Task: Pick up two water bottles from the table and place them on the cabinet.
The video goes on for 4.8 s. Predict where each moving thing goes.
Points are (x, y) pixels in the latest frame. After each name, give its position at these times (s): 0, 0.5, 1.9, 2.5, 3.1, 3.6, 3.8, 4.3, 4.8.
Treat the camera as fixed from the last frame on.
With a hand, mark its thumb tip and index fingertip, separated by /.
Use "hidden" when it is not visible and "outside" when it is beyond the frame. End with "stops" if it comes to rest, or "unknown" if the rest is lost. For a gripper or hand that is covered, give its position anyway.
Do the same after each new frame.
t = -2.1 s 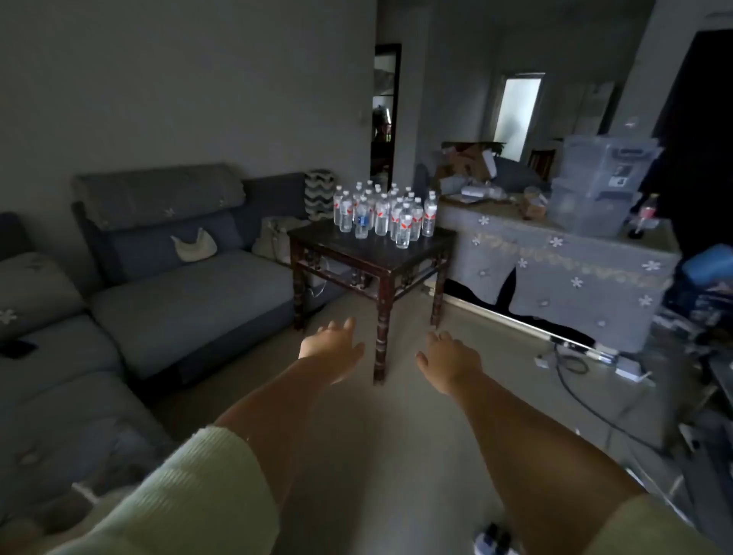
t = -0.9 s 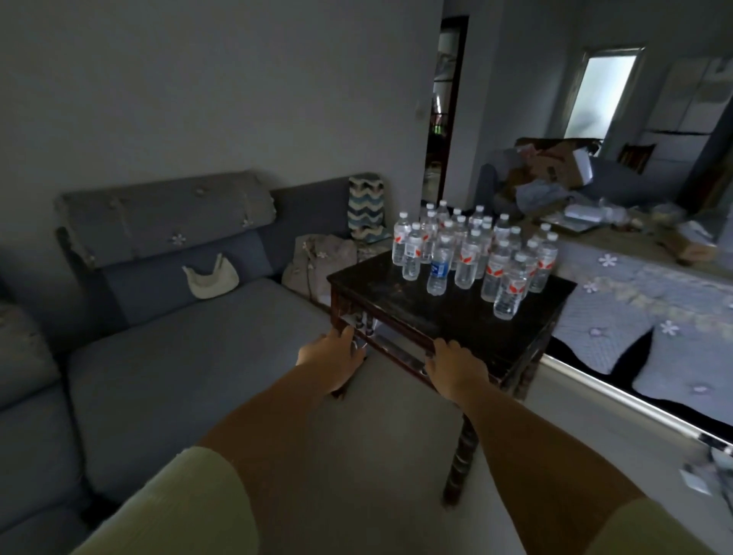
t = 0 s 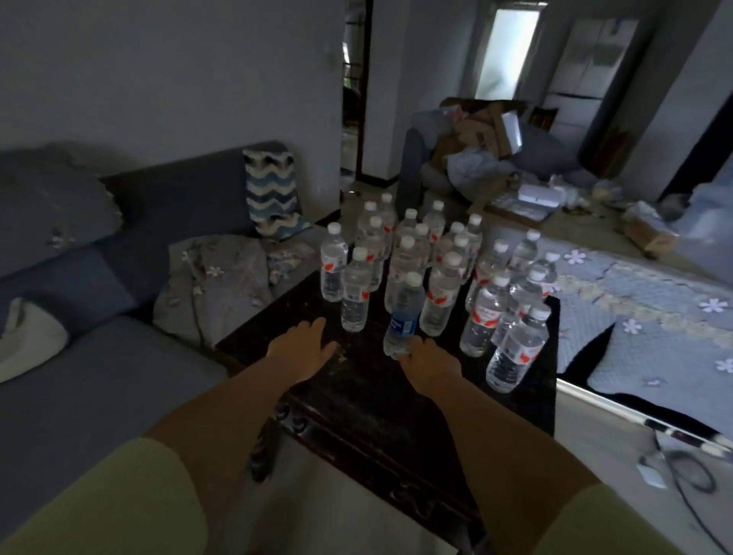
clear water bottle with red and white label: (356, 291) (359, 289) (414, 306) (537, 463) hidden hidden hidden hidden hidden
clear water bottle with blue label: (403, 317) (410, 320) (466, 345) outside hidden hidden hidden hidden hidden
left hand: (336, 339)/(321, 314) (355, 312)/(346, 291) (410, 322)/(410, 301) (525, 496)/(537, 460) unknown
right hand: (400, 351)/(411, 340) (375, 332)/(412, 336) (438, 344)/(467, 348) outside unknown

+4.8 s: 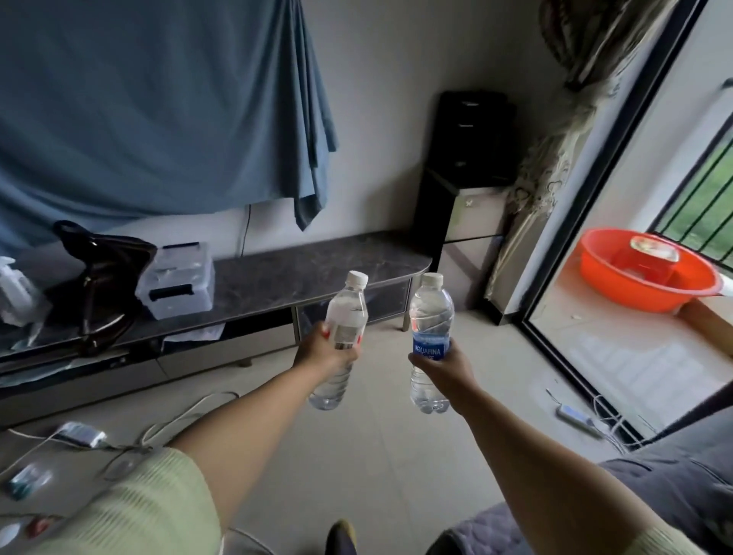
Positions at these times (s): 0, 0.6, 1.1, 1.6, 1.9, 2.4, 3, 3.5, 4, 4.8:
clear water bottle with red and white label: (341, 339) (359, 237) (382, 210) (389, 203) (384, 199) (384, 213) stops
clear water bottle with blue label: (431, 343) (420, 244) (427, 211) (423, 204) (416, 201) (406, 218) (402, 220) stops
left hand: (362, 350)/(342, 334) (374, 243)/(358, 239) (394, 215)/(380, 213) (399, 208)/(387, 206) (392, 204)/(382, 203) (392, 219)/(383, 216) (395, 225)/(383, 221) (388, 196)/(376, 192) (384, 160)/(374, 153) (379, 164)/(363, 159)
right hand: (409, 359)/(424, 347) (403, 253)/(414, 254) (416, 217)/(425, 216) (415, 210)/(421, 209) (408, 208)/(413, 209) (397, 224)/(406, 223) (393, 226)/(400, 222) (402, 200)/(414, 196) (399, 169)/(401, 165) (393, 169)/(388, 164)

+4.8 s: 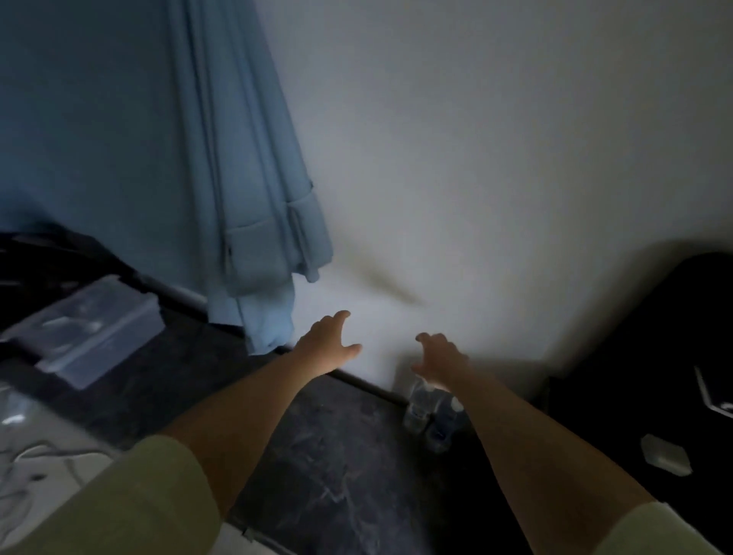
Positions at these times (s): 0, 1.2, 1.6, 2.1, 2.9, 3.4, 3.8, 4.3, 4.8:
right hand: (410, 364)/(418, 339) outside unknown

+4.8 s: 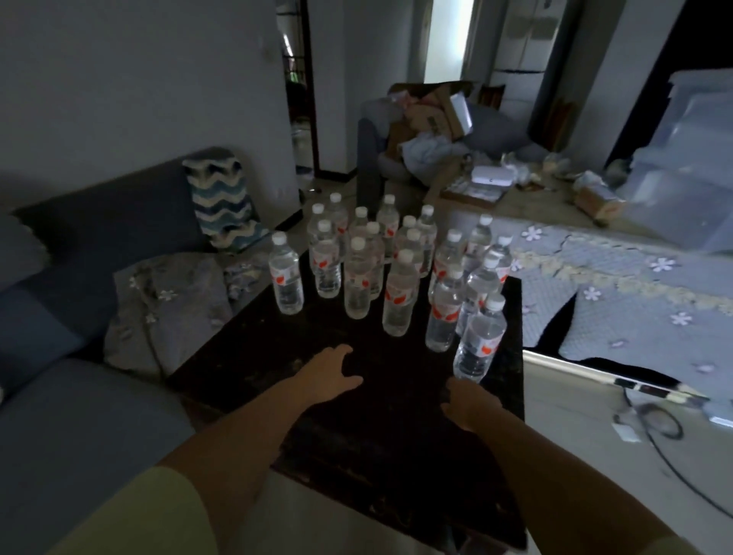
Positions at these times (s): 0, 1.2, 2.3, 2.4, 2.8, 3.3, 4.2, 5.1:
clear water bottle with red and white label: (400, 294) (410, 290) (583, 510) outside outside hidden hidden hidden
clear water bottle with red and white label: (480, 340) (485, 334) outside outside hidden hidden hidden hidden
left hand: (365, 377)/(349, 346) (420, 303)/(410, 286) (606, 553)/(599, 509) outside outside unknown
right hand: (440, 405)/(447, 388) (462, 329)/(497, 335) outside outside unknown

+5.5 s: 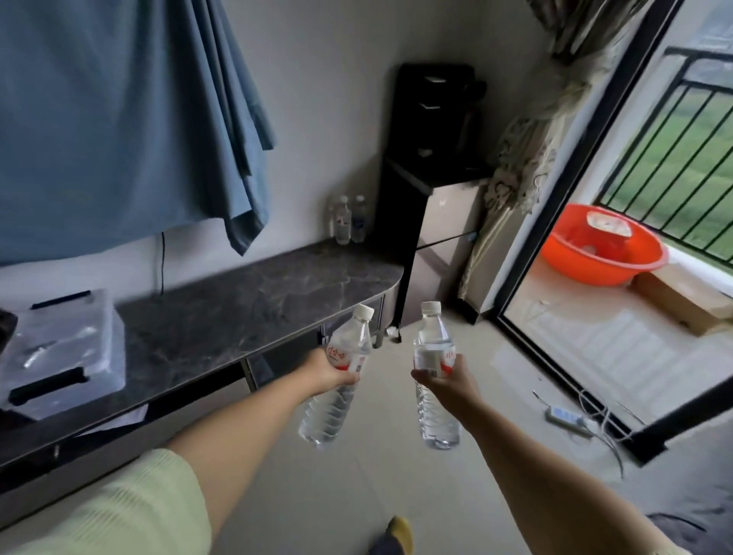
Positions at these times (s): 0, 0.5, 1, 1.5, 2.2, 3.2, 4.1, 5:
clear water bottle with red and white label: (338, 377) (365, 294) (341, 223) (333, 218) (327, 219) (335, 209) stops
clear water bottle with red and white label: (435, 375) (435, 292) (401, 231) (382, 224) (377, 225) (372, 220) (372, 220) hidden
left hand: (359, 379)/(349, 364) (381, 301)/(370, 295) (354, 228)/(344, 226) (344, 222)/(334, 221) (338, 225)/(325, 224) (343, 179)/(332, 169) (333, 145)/(320, 128) (260, 232)/(220, 227)
right hand: (413, 373)/(437, 362) (418, 293)/(434, 286) (386, 231)/(401, 234) (373, 227)/(385, 226) (367, 229)/(379, 230) (374, 184)/(386, 179) (362, 151)/(363, 148) (293, 205)/(278, 198)

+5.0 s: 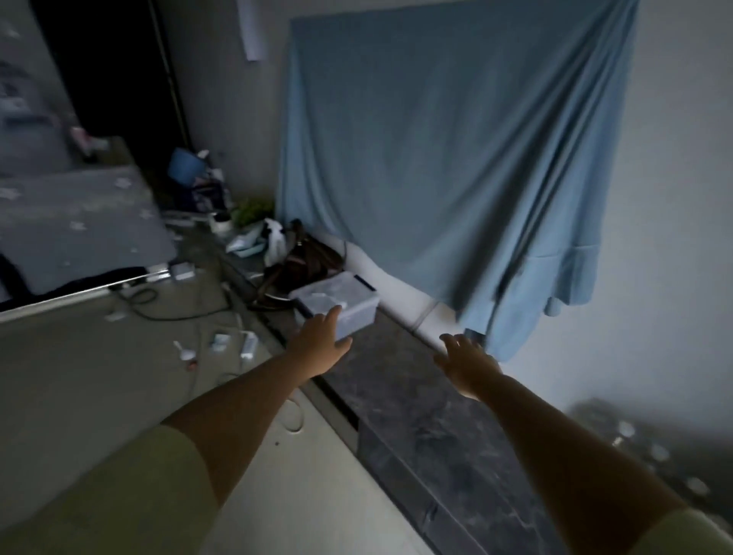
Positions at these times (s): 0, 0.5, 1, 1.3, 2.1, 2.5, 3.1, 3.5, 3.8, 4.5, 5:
left hand: (351, 336)/(338, 304) (40, 378)/(18, 343) outside outside outside outside outside outside outside outside outside
right hand: (433, 353)/(443, 336) (142, 372)/(164, 348) outside outside outside outside outside outside outside outside outside

